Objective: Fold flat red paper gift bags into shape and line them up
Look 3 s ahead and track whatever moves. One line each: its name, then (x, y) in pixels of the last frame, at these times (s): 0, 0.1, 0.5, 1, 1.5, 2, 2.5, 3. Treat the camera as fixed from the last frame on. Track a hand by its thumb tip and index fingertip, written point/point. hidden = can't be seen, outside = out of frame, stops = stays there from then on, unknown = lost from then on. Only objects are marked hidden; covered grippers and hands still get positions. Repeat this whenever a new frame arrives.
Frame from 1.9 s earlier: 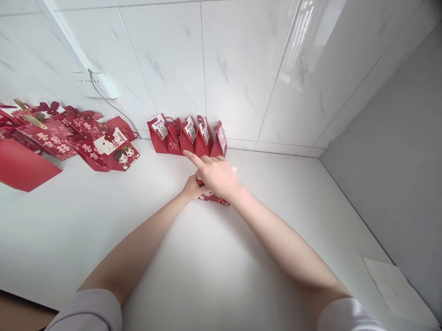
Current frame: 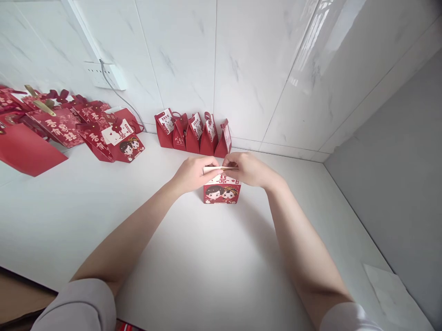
left hand: (222, 172)/(219, 173) (222, 173)/(220, 175) (222, 176)/(219, 179) (218, 175)/(214, 182) (211, 171)/(217, 174) (201, 171)/(206, 176) (202, 171)/(207, 178) (201, 170)/(210, 176)
right hand: (227, 172)/(228, 174) (228, 172)/(227, 175) (229, 173)/(230, 176) (229, 178)/(227, 181) (234, 178)/(228, 179) (239, 175)/(238, 176) (240, 173)/(236, 175) (241, 177)/(234, 171)

